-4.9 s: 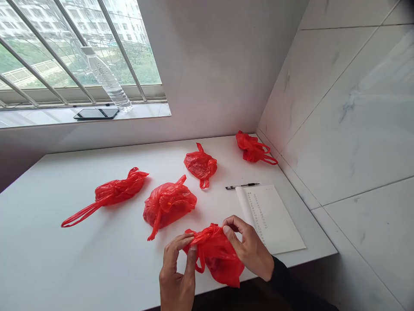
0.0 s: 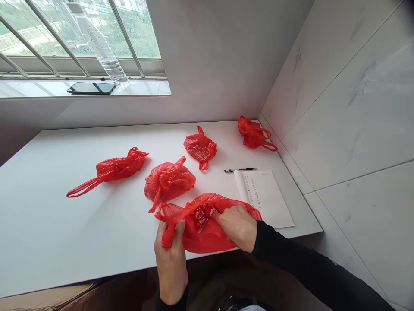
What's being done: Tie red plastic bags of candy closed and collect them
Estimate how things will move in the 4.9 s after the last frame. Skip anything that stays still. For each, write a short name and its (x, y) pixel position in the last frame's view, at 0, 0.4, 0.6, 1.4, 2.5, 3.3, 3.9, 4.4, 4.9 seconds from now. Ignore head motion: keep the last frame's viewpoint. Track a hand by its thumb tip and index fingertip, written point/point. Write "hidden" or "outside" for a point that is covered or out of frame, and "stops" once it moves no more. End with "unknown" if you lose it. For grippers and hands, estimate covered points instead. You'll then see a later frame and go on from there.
red plastic bag of candy: (204, 225) (204, 226) (207, 225) (210, 219) (233, 250) (227, 228) (213, 232) (216, 229) (215, 218)
left hand: (183, 218)/(183, 218) (183, 219)/(179, 212) (184, 220)/(181, 216) (177, 232)/(174, 220) (217, 225)/(215, 247) (223, 227)/(225, 235) (207, 222)/(208, 223) (195, 221)/(203, 203) unknown
right hand: (227, 226)/(214, 219) (218, 224)/(204, 208) (228, 222)/(222, 222) (259, 205)/(253, 203) (232, 236)/(215, 208) (219, 233)/(211, 218) (213, 199)/(202, 202) (211, 206)/(210, 205) (234, 198)/(233, 204)

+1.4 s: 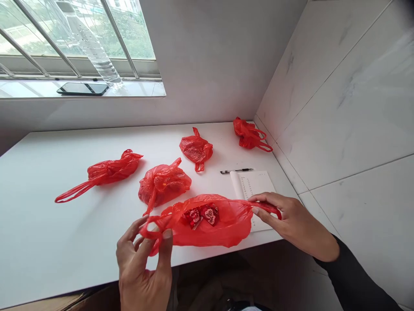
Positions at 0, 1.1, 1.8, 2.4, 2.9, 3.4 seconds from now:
red plastic bag of candy: (206, 222) (228, 255) (222, 232) (209, 235) (212, 232) (211, 221)
left hand: (172, 237)/(169, 225) (212, 229)/(210, 252) (219, 231)/(220, 238) (202, 226)/(203, 227) (190, 224)/(199, 206) unknown
right hand: (255, 207)/(249, 205) (227, 240)/(210, 211) (213, 237)/(205, 222) (209, 202)/(198, 205) (207, 209)/(206, 209) (230, 200)/(229, 206)

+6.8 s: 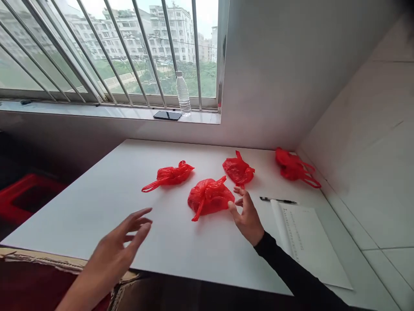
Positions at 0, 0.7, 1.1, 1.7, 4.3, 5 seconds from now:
red plastic bag of candy: (210, 197) (239, 231) (243, 234) (238, 232) (243, 245) (242, 244)
left hand: (164, 216)/(165, 205) (227, 218)/(226, 225) (237, 229)/(237, 220) (242, 228)/(230, 230) (231, 233)/(238, 239) (229, 233)/(227, 225)
right hand: (231, 204)/(234, 192) (264, 216)/(261, 218) (268, 225)/(263, 217) (268, 238)/(258, 231) (237, 263)/(230, 245) (240, 241)/(242, 238)

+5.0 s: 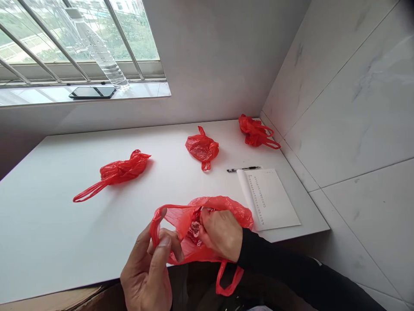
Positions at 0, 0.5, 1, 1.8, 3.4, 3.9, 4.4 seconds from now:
red plastic bag of candy: (206, 227) (208, 225) (208, 227) (208, 230) (217, 210) (225, 243) (231, 243)
left hand: (166, 238)/(166, 228) (170, 234)/(162, 214) (172, 236)/(162, 213) (180, 235)/(168, 214) unknown

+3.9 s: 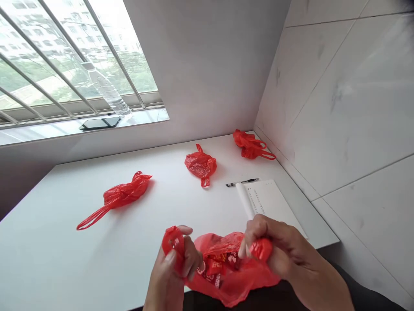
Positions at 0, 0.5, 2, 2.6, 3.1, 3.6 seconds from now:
red plastic bag of candy: (223, 266) (228, 267) (215, 236) (214, 240) (219, 241) (220, 240)
right hand: (254, 251)/(254, 261) (217, 261)/(202, 258) (225, 226)/(226, 226) (226, 240)/(222, 238) (213, 253)/(208, 254) (226, 251)/(220, 246)

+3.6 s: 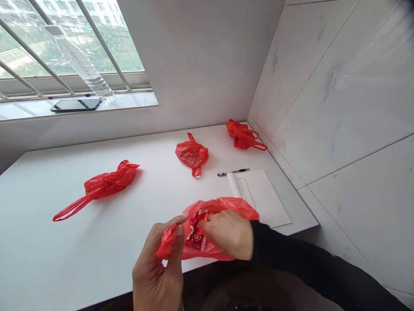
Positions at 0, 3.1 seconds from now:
red plastic bag of candy: (207, 227) (204, 259)
left hand: (184, 228)/(184, 219) (214, 243)/(212, 266)
right hand: (213, 238)/(207, 233) (159, 266)/(130, 240)

